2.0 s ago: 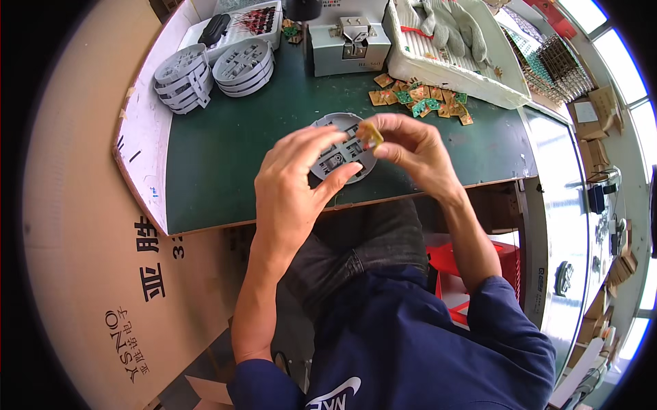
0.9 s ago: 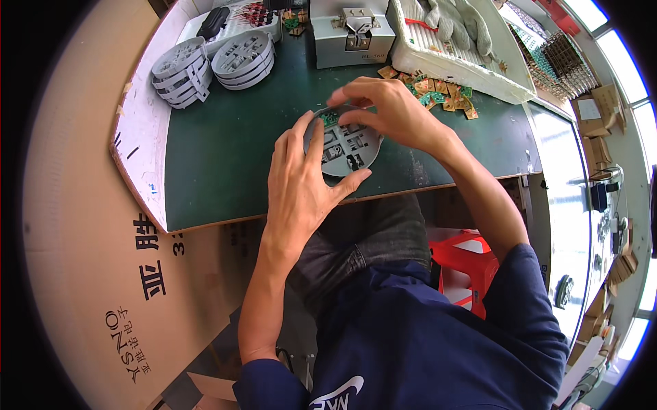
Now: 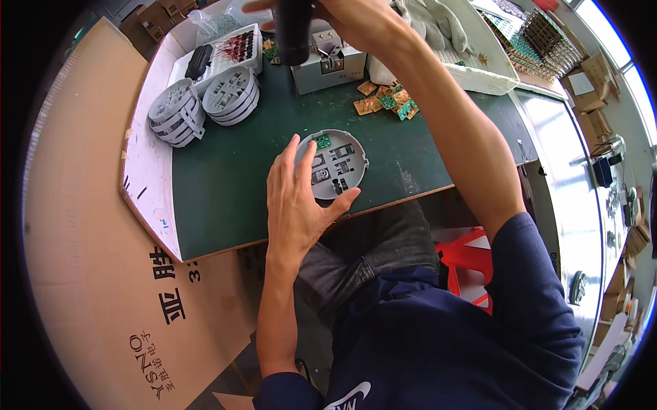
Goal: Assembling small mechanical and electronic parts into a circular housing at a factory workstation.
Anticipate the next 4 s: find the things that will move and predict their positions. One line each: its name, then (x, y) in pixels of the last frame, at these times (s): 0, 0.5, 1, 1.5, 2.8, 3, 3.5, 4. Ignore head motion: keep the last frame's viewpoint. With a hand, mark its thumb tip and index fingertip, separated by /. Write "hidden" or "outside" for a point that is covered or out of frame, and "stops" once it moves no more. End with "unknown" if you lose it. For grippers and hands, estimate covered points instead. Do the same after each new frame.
round gray plastic housing: (332, 164) (328, 162) (328, 165) hidden (323, 173) (323, 173) (493, 127) (559, 170)
black electric screwdriver: (294, 29) (323, 17) (308, 75) (301, 86) outside outside stops
round gray plastic housing: (228, 90) (228, 90) (228, 90) (228, 90) (226, 91) (226, 87) (268, 141) (297, 155)
right hand: outside outside (266, 48)/(269, 35) (264, 55)/(269, 40) (241, 55)/(252, 34) (323, 183)/(309, 120) (508, 145)/(516, 127) (567, 150)/(575, 143)

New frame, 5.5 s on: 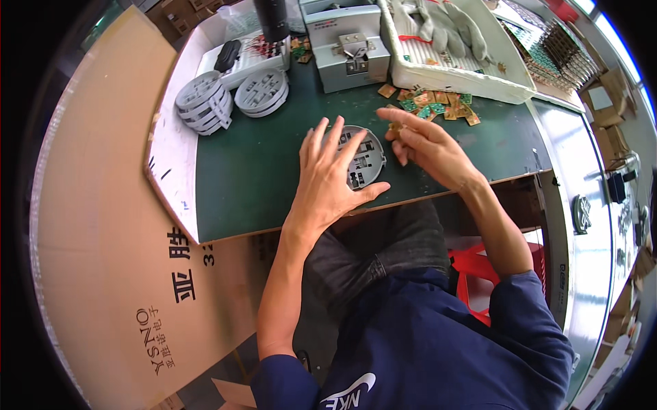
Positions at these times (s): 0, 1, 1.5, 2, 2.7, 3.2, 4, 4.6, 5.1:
round gray plastic housing: (352, 158) (350, 159) (350, 159) (350, 159) (350, 159) (346, 163) (347, 163) (348, 164) (335, 180)
small green and tan circuit board: (395, 130) (379, 153) (382, 163) (389, 160) (351, 132) (341, 143) (339, 143) (341, 139) (336, 148)
left hand: (381, 180)/(360, 132) (370, 160)/(365, 149) (364, 168)/(365, 159) (366, 174)/(363, 160) (370, 191)/(312, 142) (372, 185)/(329, 143) (371, 184)/(326, 144) (371, 185)/(328, 146) (332, 167)/(330, 159)
right hand: (400, 133)/(381, 112) (386, 166)/(371, 129) (390, 171)/(374, 146) (388, 168)/(368, 149) (357, 146)/(351, 123) (347, 150)/(338, 131) (350, 148)/(343, 132) (352, 143)/(343, 128) (347, 156)/(338, 138)

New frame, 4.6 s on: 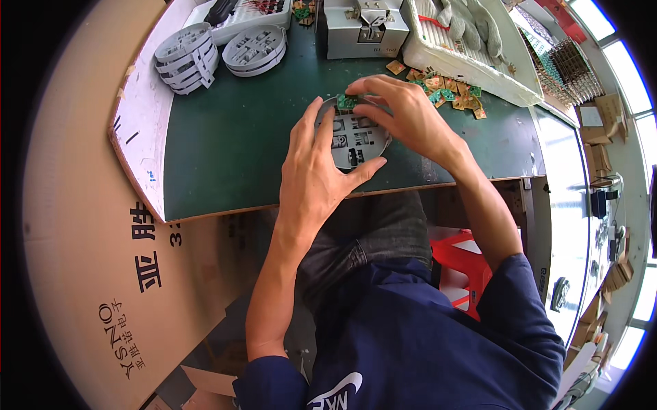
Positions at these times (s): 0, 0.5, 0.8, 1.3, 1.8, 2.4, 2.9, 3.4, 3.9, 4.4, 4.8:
round gray plastic housing: (352, 133) (337, 150) (337, 150) (337, 150) (337, 150) (337, 150) (340, 153) (340, 150) (344, 146) stops
small green and tan circuit board: (347, 102) (343, 110) (340, 120) (338, 124) (353, 120) (352, 130) (339, 120) (336, 123) (336, 119) stops
left hand: (377, 161)/(330, 109) (338, 133)/(334, 123) (333, 137)/(331, 127) (330, 141)/(332, 134) (339, 152)/(332, 137) (345, 157)/(330, 138) (377, 178)/(312, 115) (370, 173)/(325, 122) (370, 170)/(324, 119) (371, 170)/(323, 119) (370, 175)/(323, 127)
right hand: (361, 109)/(352, 90) (357, 122)/(345, 99) (352, 134)/(340, 107) (344, 140)/(335, 114) (354, 137)/(340, 110) (352, 147)/(337, 117) (351, 129)/(340, 110) (349, 132)/(335, 111) (350, 127)/(339, 108) stops

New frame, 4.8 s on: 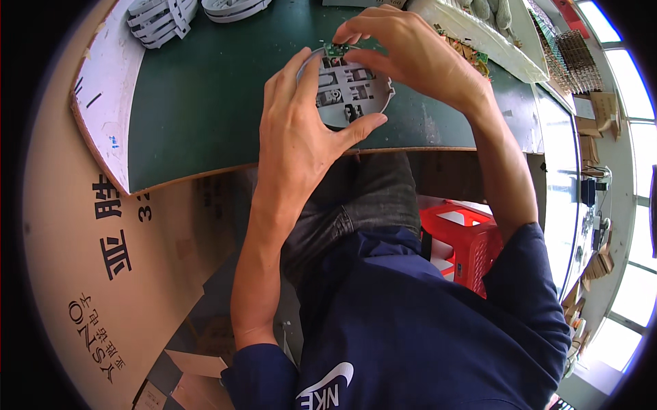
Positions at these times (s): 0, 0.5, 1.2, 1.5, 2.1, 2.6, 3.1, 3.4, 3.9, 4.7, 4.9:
small green and tan circuit board: (337, 49) (336, 62) (336, 60) (337, 59) (340, 59) (331, 61) (332, 67) (333, 65) (330, 68) (333, 61) (337, 58)
right hand: (351, 58)/(343, 39) (354, 71)/(351, 57) (352, 63)/(344, 45) (354, 63)/(344, 44) (359, 59)/(351, 40) (348, 65)/(341, 45) (349, 69)/(340, 52) (355, 76)/(350, 64) (347, 71)/(339, 51) (351, 68)/(343, 48) (353, 65)/(344, 45)

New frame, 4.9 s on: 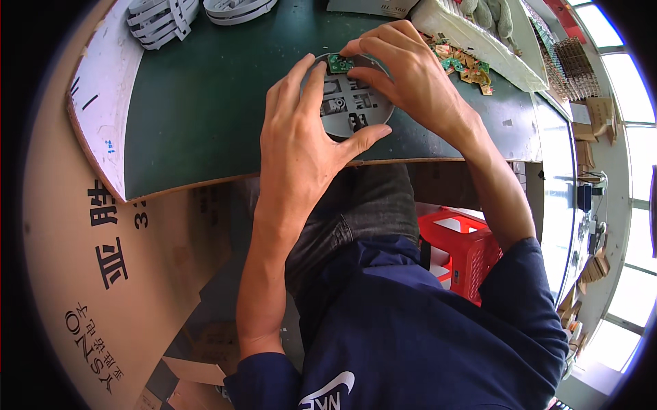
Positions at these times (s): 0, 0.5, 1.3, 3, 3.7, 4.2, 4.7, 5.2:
round gray plastic housing: (349, 95) (349, 88) (354, 79) (361, 64) (370, 40) (203, 39) (202, 43) (134, 84)
small green and tan circuit board: (340, 64) (337, 61) (341, 54) (346, 45) hidden hidden hidden hidden
left hand: (379, 132)/(320, 67) (380, 128)/(325, 62) (384, 117)/(332, 52) (394, 111)/(340, 38) (395, 67)/(321, 30) (72, 104)/outside (75, 102)/(224, 11) (55, 137)/(168, 34)
right hand: (356, 72)/(348, 50) (357, 69)/(347, 54) (391, 79)/(361, 53) (400, 77)/(362, 45) outside unknown

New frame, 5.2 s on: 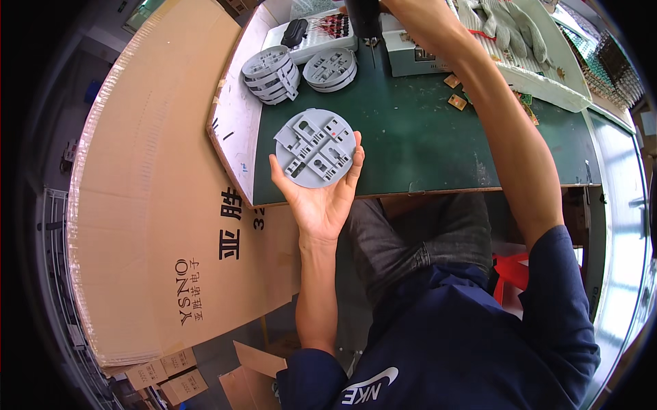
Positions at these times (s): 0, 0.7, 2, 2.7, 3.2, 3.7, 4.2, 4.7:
black electric screwdriver: (364, 17) outside (400, 43) (386, 42) outside stops
round gray plastic housing: (315, 148) (412, 121) hidden (404, 126) (407, 124) (566, 99) (619, 172) (619, 172)
round gray plastic housing: (330, 67) (330, 67) (330, 67) (330, 67) (330, 67) (336, 59) (401, 114) (399, 128)
left hand: (268, 155)/(319, 124) (431, 144)/(397, 102) unknown
right hand: outside outside (370, 40)/(382, 41) (358, 54)/(355, 26) (391, 62)/(411, 26) (564, 106)/(569, 83) (562, 116)/(563, 101) (536, 91)/(539, 92)

